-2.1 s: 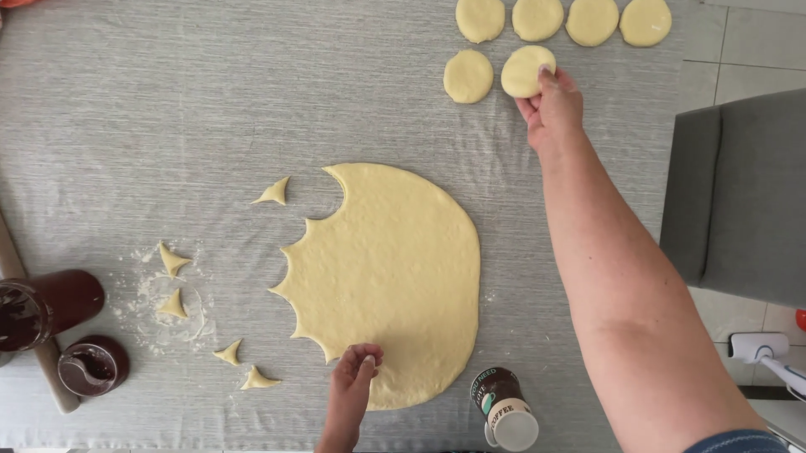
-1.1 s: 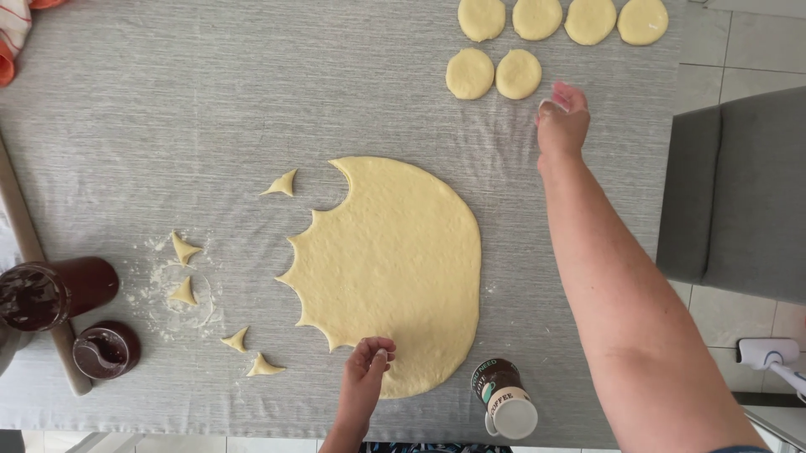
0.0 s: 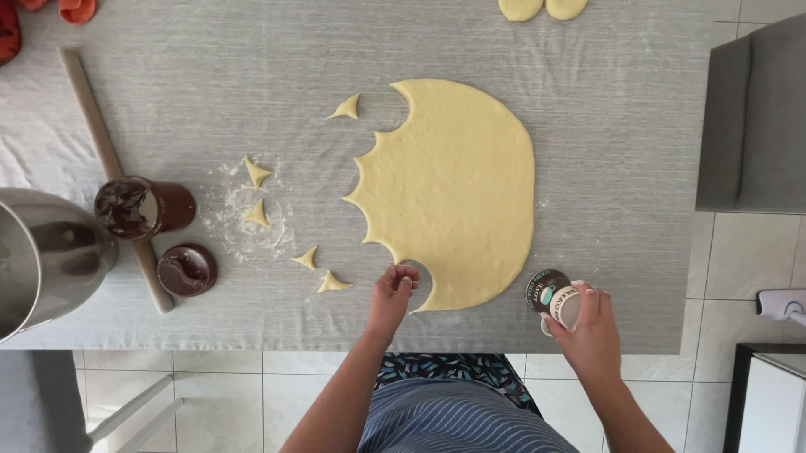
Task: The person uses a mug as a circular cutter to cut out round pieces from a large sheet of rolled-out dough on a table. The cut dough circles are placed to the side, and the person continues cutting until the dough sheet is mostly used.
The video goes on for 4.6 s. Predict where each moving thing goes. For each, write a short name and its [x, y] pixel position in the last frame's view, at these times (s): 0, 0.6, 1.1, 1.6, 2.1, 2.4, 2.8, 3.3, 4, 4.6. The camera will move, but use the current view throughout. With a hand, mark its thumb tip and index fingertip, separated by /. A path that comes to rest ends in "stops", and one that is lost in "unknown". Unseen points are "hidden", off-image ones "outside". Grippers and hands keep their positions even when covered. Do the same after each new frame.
printed coffee mug: [557, 298] [459, 293] [454, 291] [462, 287] [458, 286] [454, 287] [456, 288] [458, 286] [552, 296] [554, 296]
triangular dough scrap: hidden hidden hidden hidden hidden hidden hidden [435, 315] [384, 292] [384, 297]
left hand: [406, 283]/[416, 276] [383, 296]/[392, 289] [378, 296]/[387, 290] [461, 291]/[465, 269] [456, 309]/[459, 267] [455, 310]/[454, 267] [455, 319]/[445, 271] [444, 321]/[431, 301] [379, 298]/[375, 283] [445, 296]/[433, 287]
right hand: [545, 320]/[576, 285] [460, 324]/[462, 280] [456, 323]/[453, 278] [456, 320]/[462, 278] [451, 309]/[451, 282] [456, 310]/[449, 286] [475, 318]/[448, 290] [451, 316]/[448, 277] [530, 319]/[575, 295] [536, 312]/[579, 285]

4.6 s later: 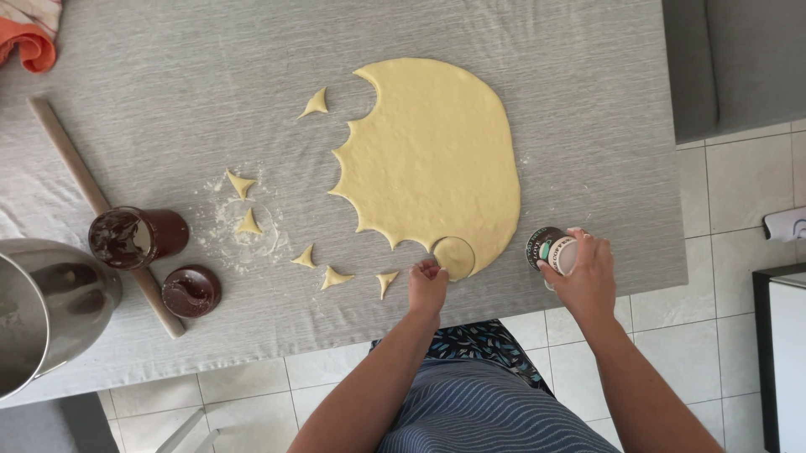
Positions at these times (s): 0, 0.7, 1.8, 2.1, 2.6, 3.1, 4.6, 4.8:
printed coffee mug: [554, 252] [556, 254] [557, 262] [557, 262] [557, 262] [557, 262] [521, 237] [505, 233]
round dough piece: [453, 257] [455, 256] [565, 27] outside outside outside stops
left hand: [446, 272]/[434, 266] [452, 259]/[443, 247] [457, 199]/[461, 194] [444, 210]/[449, 205] [454, 201]/[460, 197] [452, 202]/[459, 198] [424, 286]/[432, 281] [419, 292]/[427, 286]
right hand: [537, 268]/[573, 232] [532, 248]/[537, 228] [582, 15]/[578, 13] outside outside outside [513, 263]/[536, 214] [501, 263]/[513, 212]

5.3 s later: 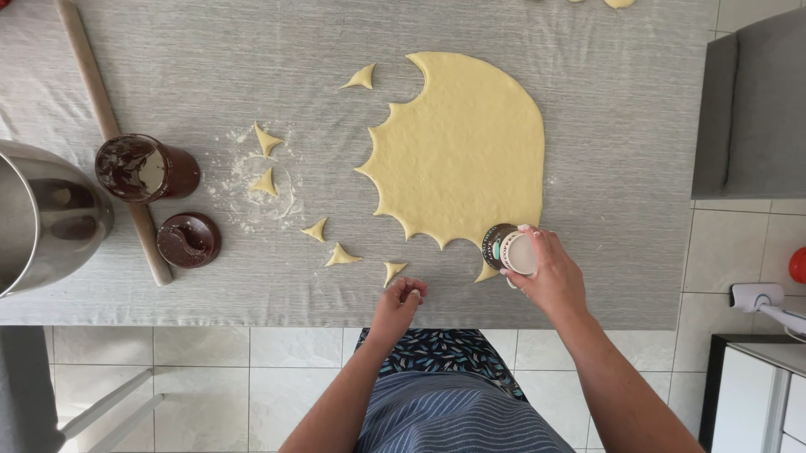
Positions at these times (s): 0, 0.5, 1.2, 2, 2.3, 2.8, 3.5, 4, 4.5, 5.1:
printed coffee mug: [510, 249] [504, 250] [503, 247] [505, 248] [504, 248] [503, 249] [565, 260] [582, 255] stops
triangular dough scrap: hidden hidden hidden hidden hidden hidden [484, 272] [484, 272] [488, 280] [470, 285]
left hand: [414, 293]/[423, 289] [434, 281]/[443, 277] [509, 262]/[498, 240] [514, 266]/[500, 238] [510, 266]/[505, 237] [508, 264]/[500, 238] [440, 247]/[452, 246] [474, 273]/[479, 265] [483, 297]/[480, 273] [429, 286]/[431, 273]
right hand: [507, 279]/[523, 230] [504, 276]/[519, 231] [508, 276]/[515, 232] [515, 275]/[508, 232] [507, 280]/[520, 232] [510, 283]/[516, 236] [549, 281]/[600, 251] [569, 272]/[615, 242] [517, 272]/[514, 263] [501, 254]/[509, 255]

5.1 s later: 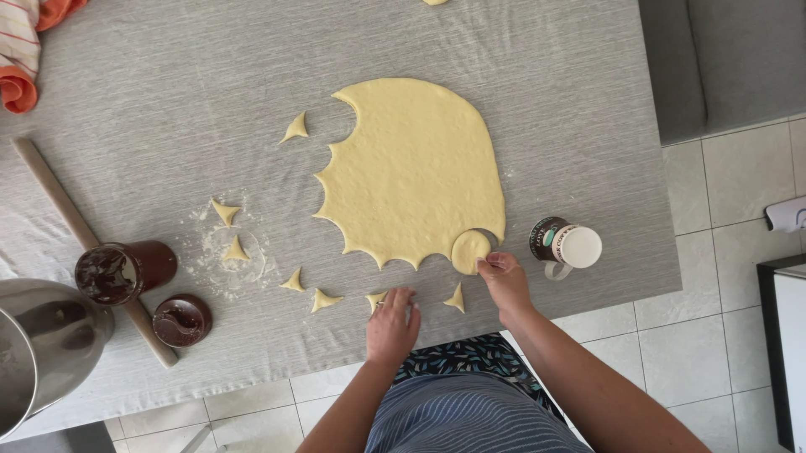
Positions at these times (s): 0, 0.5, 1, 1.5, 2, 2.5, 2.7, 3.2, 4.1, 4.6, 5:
printed coffee mug: [564, 243] [564, 243] [564, 243] [564, 243] [564, 243] [564, 243] [564, 243] [564, 243] [565, 211] [472, 172] [405, 110]
round dough piece: [471, 252] [475, 256] [567, 147] outside outside stops
left hand: [416, 309]/[415, 296] [410, 312]/[413, 304] [427, 290]/[434, 283] [444, 263]/[451, 257] [435, 245]/[443, 239] [437, 241]/[446, 233] [437, 241]/[448, 232] [420, 250]/[427, 239] [349, 280]/[358, 274] [320, 281]/[328, 275] [309, 244]/[306, 228]
right hand: [478, 261]/[489, 258] [477, 255]/[484, 253] [579, 146]/[575, 136] outside outside outside outside [562, 165]/[560, 157] [545, 228]/[602, 202] [496, 162]/[476, 153] [391, 131]/[417, 70]

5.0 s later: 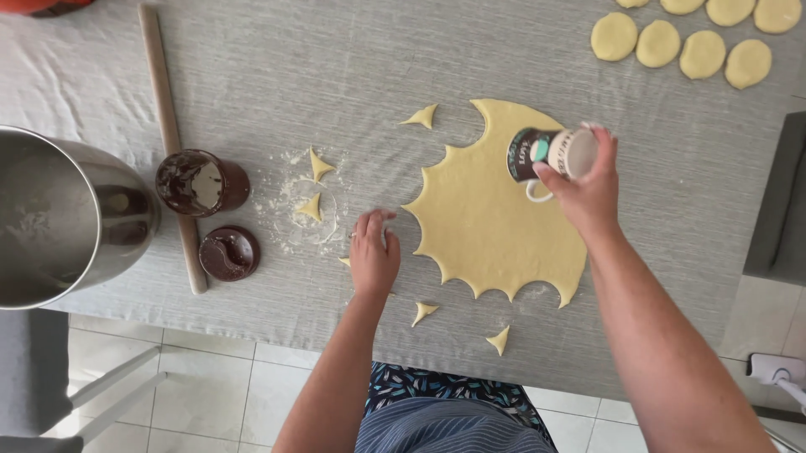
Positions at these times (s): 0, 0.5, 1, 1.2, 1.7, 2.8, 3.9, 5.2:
printed coffee mug: [552, 154] [499, 117] [350, 183] [369, 182] [429, 208] [490, 244] [302, 218] [522, 118]
triangular dough scrap: [423, 117] [423, 117] [423, 117] [423, 117] [423, 117] [391, 229] hidden hidden
left hand: [388, 235]/[393, 220] [382, 232]/[386, 211] [316, 222]/[298, 210] [318, 213]/[310, 209] [323, 187]/[312, 183] [392, 239]/[392, 227] [304, 295]/[294, 284] [306, 295]/[295, 283]
right hand: [531, 168]/[588, 124] [484, 138]/[517, 85] [349, 212]/[352, 152] [364, 212]/[378, 150] [417, 233]/[451, 180] [478, 269]/[521, 222] [311, 245]/[288, 196] [509, 137]/[535, 87]

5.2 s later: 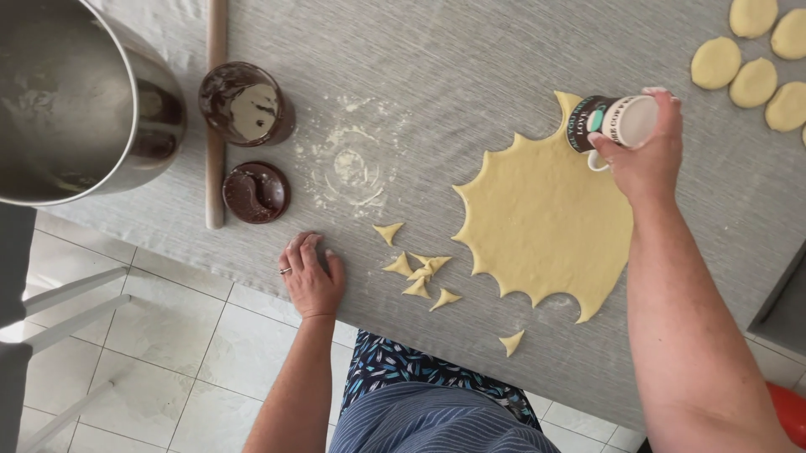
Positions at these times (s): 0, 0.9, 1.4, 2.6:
printed coffee mug: [612, 123] [595, 126] [613, 114] [614, 109]
left hand: [328, 254]/[319, 239] [553, 129]/[572, 119] [642, 83]/[650, 93] [630, 76]/[640, 95]
right hand: [591, 139]/[642, 94] [570, 151]/[635, 102] [583, 146]/[633, 100] [588, 138]/[620, 99]

